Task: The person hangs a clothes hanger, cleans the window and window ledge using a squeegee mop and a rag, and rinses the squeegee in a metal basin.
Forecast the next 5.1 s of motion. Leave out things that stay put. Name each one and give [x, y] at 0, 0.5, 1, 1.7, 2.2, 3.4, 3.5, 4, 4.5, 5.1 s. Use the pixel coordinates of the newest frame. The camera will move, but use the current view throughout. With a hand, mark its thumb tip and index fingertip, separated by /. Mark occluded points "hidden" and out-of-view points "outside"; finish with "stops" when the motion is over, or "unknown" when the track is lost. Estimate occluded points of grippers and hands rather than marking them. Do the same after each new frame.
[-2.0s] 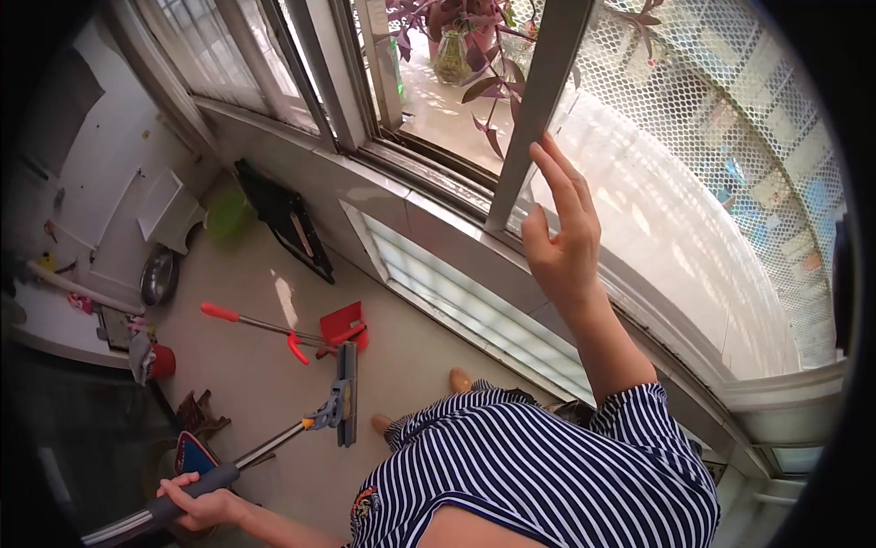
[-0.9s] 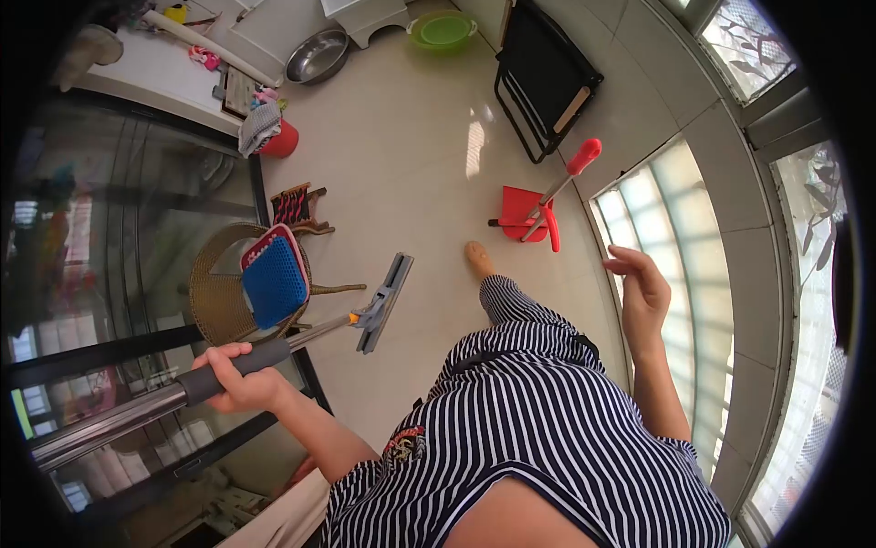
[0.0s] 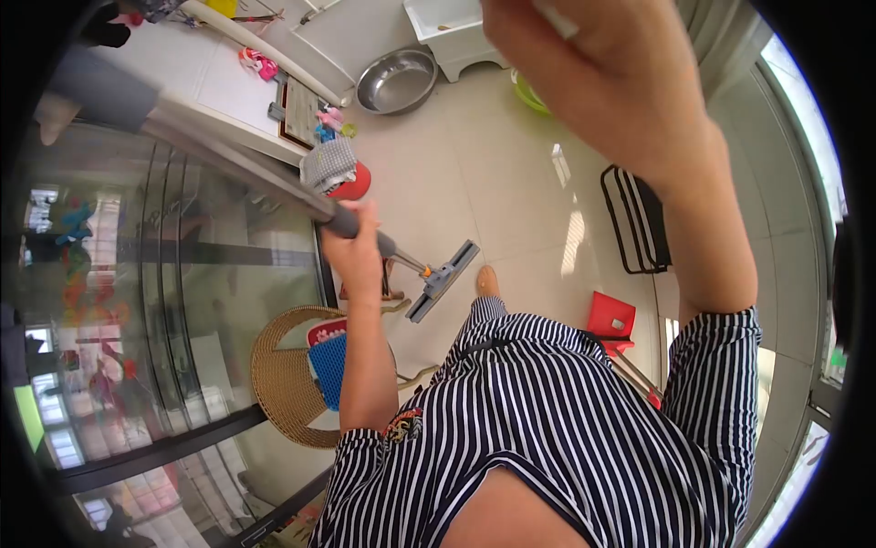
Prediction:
grey squeegee mop with metal pole: [349, 226] [562, 118] [471, 85] [418, 38] [404, 40] [401, 45] [399, 46] [396, 46] [400, 52] [378, 58]
left hand: [371, 204]/[365, 210] [572, 150]/[576, 143] [485, 109]/[494, 111] [361, 150]/[364, 153] [381, 155]/[383, 159] [391, 169]/[394, 168] [394, 176]/[396, 175] [408, 194]/[407, 196] [328, 156]/[307, 165] [179, 141]/[143, 143]
right hand: [507, 28]/outside [730, 69]/[745, 77] [601, 131]/[606, 133] [459, 55]/[461, 60] [445, 54]/[450, 60] [444, 49]/[446, 55] [442, 46]/[442, 52] [434, 48]/[435, 53] [446, 47]/[446, 53] [416, 52]/[418, 56]

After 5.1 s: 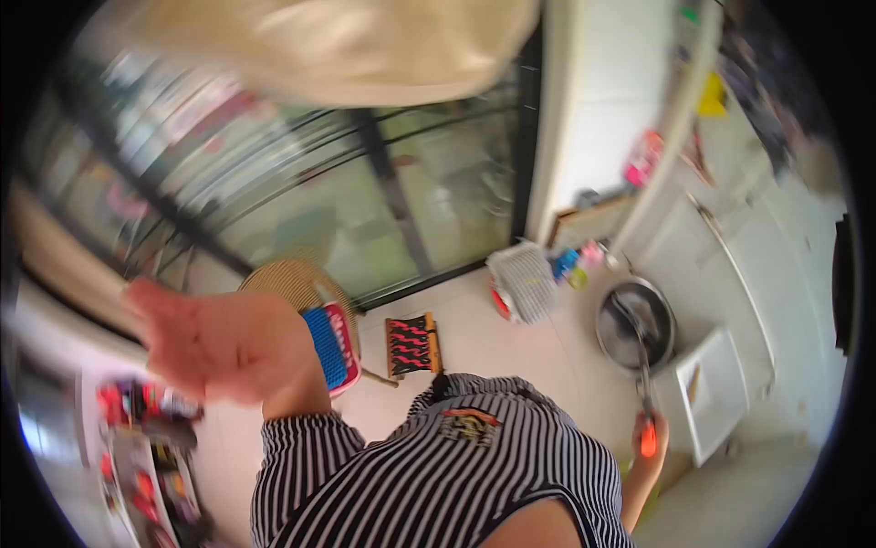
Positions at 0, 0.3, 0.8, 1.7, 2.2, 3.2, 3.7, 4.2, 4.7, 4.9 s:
grey squeegee mop with metal pole: [643, 356] [654, 389] [664, 406] [664, 375] [690, 364] [661, 385] [667, 372] [672, 355] [665, 371] [677, 358]
left hand: [241, 382]/[169, 348] [439, 339]/[449, 330] [492, 387]/[494, 383] [647, 400]/[636, 407] [677, 392]/[671, 396] [634, 414]/[628, 420] [639, 399]/[631, 409] [652, 379]/[639, 384] [645, 397]/[633, 400] [655, 381]/[646, 386]
right hand: [652, 405]/[644, 413] [622, 451]/[619, 446] [625, 473]/[623, 465] [649, 476]/[635, 484] [663, 499]/[685, 483] [624, 488]/[644, 472] [630, 469]/[649, 453] [645, 442]/[661, 428] [630, 468]/[649, 459] [641, 460]/[664, 449]

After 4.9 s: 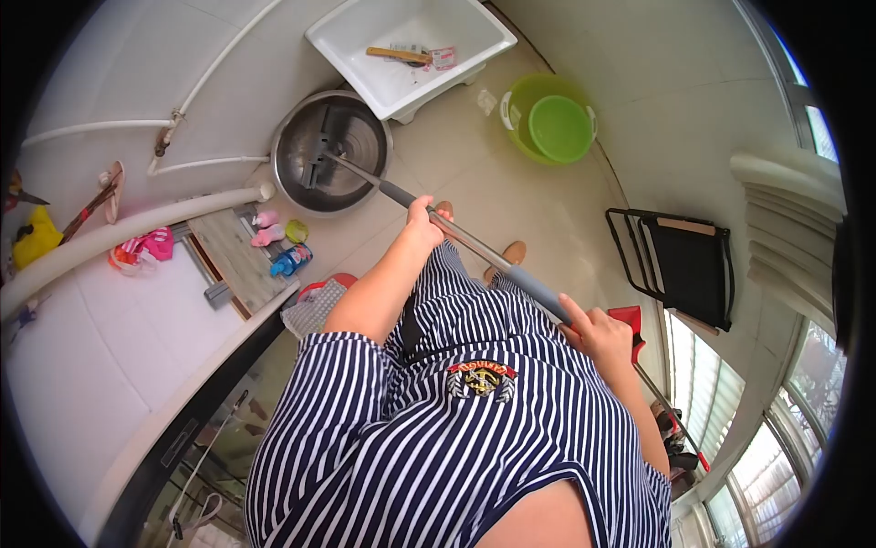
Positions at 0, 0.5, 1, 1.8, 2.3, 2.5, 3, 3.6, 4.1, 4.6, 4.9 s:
grey squeegee mop with metal pole: [404, 197] [390, 196] [413, 208] [448, 227] [557, 321] [570, 334] [568, 286] [557, 279] [554, 288] [553, 343] [595, 315]
left hand: [430, 196]/[438, 207] [397, 194]/[420, 202] [428, 219]/[436, 223] [353, 293]/[356, 290] [306, 126]/[291, 131] [307, 62]/[309, 76] [330, 92]/[340, 108] [362, 111]/[368, 127] [352, 117]/[359, 131] [276, 26]/[288, 32] [388, 61]/[420, 66]
right hand: [570, 327]/[564, 297] [564, 322]/[548, 287] [582, 327]/[563, 292] [476, 255]/[484, 257] [607, 390]/[610, 385] [614, 419]/[616, 404] [597, 366]/[603, 340] [592, 355]/[600, 329] [590, 365]/[597, 339] [602, 432]/[605, 403] [630, 384]/[620, 367]

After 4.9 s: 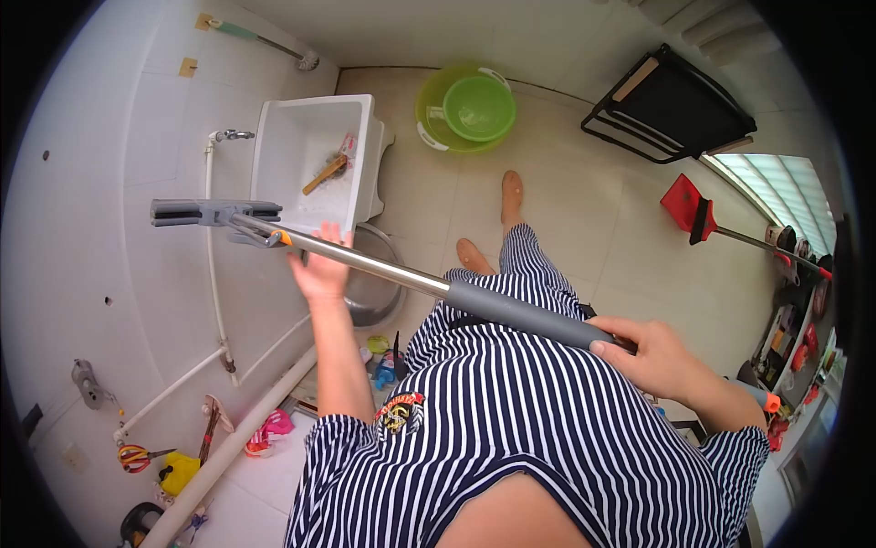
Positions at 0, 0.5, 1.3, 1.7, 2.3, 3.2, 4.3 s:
grey squeegee mop with metal pole: [520, 315] [598, 140] outside outside [266, 19] outside [182, 1]
left hand: [282, 248]/[304, 226] [375, 96]/[394, 104] outside [325, 11]/[331, 7] [296, 43]/[307, 40] outside/[301, 9] [320, 178]/[329, 180]
right hand: [601, 351]/[592, 332] [676, 168]/[668, 161] unknown

